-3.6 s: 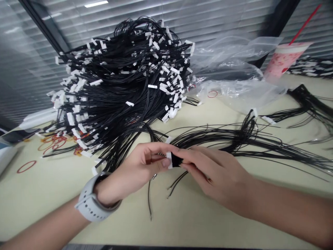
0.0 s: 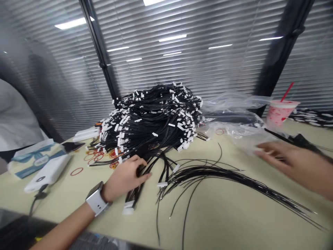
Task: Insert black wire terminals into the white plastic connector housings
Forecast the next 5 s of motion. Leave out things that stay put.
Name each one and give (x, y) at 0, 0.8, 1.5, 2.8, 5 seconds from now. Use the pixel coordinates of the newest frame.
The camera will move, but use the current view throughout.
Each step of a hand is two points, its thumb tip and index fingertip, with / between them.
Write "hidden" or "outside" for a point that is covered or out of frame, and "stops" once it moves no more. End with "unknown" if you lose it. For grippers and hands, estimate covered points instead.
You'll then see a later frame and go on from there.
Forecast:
bundle of loose black wires: (229, 175) (229, 175) (209, 169) (223, 184) (199, 178)
black wire harness with white connectors: (146, 170) (145, 148) (147, 149) hidden hidden
left hand: (150, 172)/(148, 166) (135, 159)/(136, 157) (156, 159)/(165, 155) (186, 183)/(183, 171) unknown
right hand: (258, 153)/(257, 150) (165, 147)/(163, 141) (192, 165)/(190, 160) (196, 180)/(201, 182) (204, 190)/(195, 170)

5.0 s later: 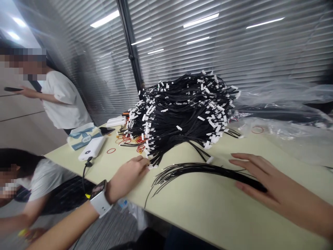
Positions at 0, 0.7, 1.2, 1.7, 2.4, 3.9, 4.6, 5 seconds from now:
bundle of loose black wires: (229, 174) (228, 174) (256, 171) (263, 171) (287, 178) (271, 176) stops
right hand: (238, 186)/(227, 164) (200, 170)/(193, 171) (234, 167)/(223, 168) (210, 170)/(209, 178) (209, 172)/(206, 177) (198, 148)/(200, 145) (199, 147)/(201, 142) (199, 145)/(201, 139)

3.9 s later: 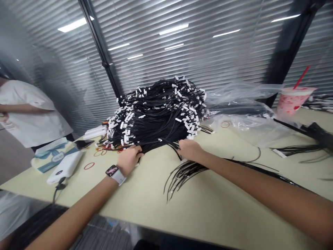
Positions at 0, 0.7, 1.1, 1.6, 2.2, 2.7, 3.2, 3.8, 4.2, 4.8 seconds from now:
bundle of loose black wires: (226, 165) (226, 165) (226, 165) (226, 165) (226, 165) (226, 165) (226, 165) (235, 167) (238, 168) (241, 167)
black harness bunch with white connectors: hidden hidden hidden (208, 133) (213, 121) (222, 81) (245, 128) (241, 137) stops
black wire harness with white connectors: hidden hidden hidden (163, 148) (195, 163) (185, 160) (185, 160) (187, 160) (187, 149) (189, 149)
left hand: (142, 152)/(141, 153) (145, 153)/(143, 149) (152, 150)/(150, 145) (151, 142)/(150, 141) (192, 168)/(177, 168) (165, 147)/(164, 153) unknown
right hand: (177, 150)/(179, 146) (178, 148)/(180, 143) (178, 147)/(179, 141) (221, 133)/(220, 132) (233, 121)/(235, 124) (256, 83)/(250, 83) (272, 126)/(274, 128) (191, 176)/(192, 173) (196, 176)/(199, 179) (199, 166)/(198, 164)

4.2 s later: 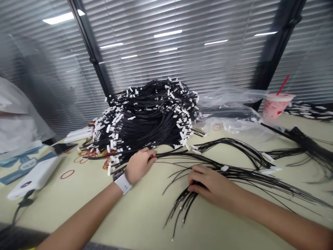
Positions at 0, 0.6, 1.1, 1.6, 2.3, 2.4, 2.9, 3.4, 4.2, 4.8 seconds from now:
bundle of loose black wires: (232, 176) (235, 174) (227, 175) (241, 177) (223, 171) (217, 172) (201, 183) (191, 180) (190, 180) (193, 181)
black harness bunch with white connectors: (232, 142) (232, 142) (232, 142) (232, 142) (232, 142) (232, 140) (228, 141) (226, 138) (224, 141) (224, 141)
left hand: (155, 157)/(155, 158) (160, 158)/(160, 159) (159, 161)/(166, 161) (167, 172)/(181, 172) (218, 173)/(218, 173) (211, 173)/(212, 175) (186, 179)/(187, 181) (165, 182)/(170, 172) (157, 188)/(160, 183) (147, 179)/(151, 170)
right hand: (189, 185)/(192, 188) (192, 173)/(190, 171) (193, 174)/(188, 158) (191, 176)/(198, 177) (210, 158)/(210, 154) (211, 152)/(210, 149) (222, 151)/(221, 146) (226, 144)/(223, 142) (194, 176)/(196, 172) (225, 160)/(226, 166)

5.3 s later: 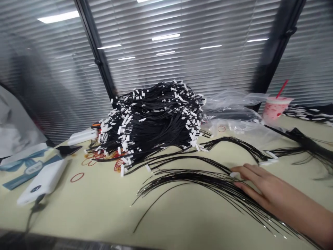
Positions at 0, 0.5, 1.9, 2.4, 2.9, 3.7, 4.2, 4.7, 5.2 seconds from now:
bundle of loose black wires: (206, 181) (202, 180) (221, 170) stops
black wire harness with white connectors: (188, 158) (188, 158) (193, 153) (187, 161) (185, 160) (189, 164) (190, 164) (192, 165) (191, 162)
right hand: (238, 182)/(230, 172) (209, 186)/(203, 174) (185, 178)/(183, 186) (185, 162)/(185, 169) (186, 165)/(188, 170) (184, 168)/(184, 174) (185, 169)/(184, 175) (184, 171)/(183, 177) (189, 163)/(186, 166)

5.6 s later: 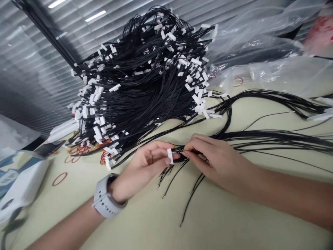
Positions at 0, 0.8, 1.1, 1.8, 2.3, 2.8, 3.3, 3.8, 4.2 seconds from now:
left hand: (174, 159)/(176, 149) (175, 161)/(177, 151) (176, 165)/(179, 155) (174, 162)/(176, 151) (175, 164)/(177, 153) (179, 168)/(179, 151) (171, 155)/(173, 146) (174, 160)/(176, 150) (174, 163)/(177, 151)
right hand: (187, 151)/(187, 158) (187, 156)/(186, 162) (188, 155)/(188, 162) (189, 154)/(190, 162) (186, 155)/(188, 162) (188, 155)/(189, 163) (194, 154)/(178, 151) (193, 151)/(186, 154) (192, 156)/(186, 160)

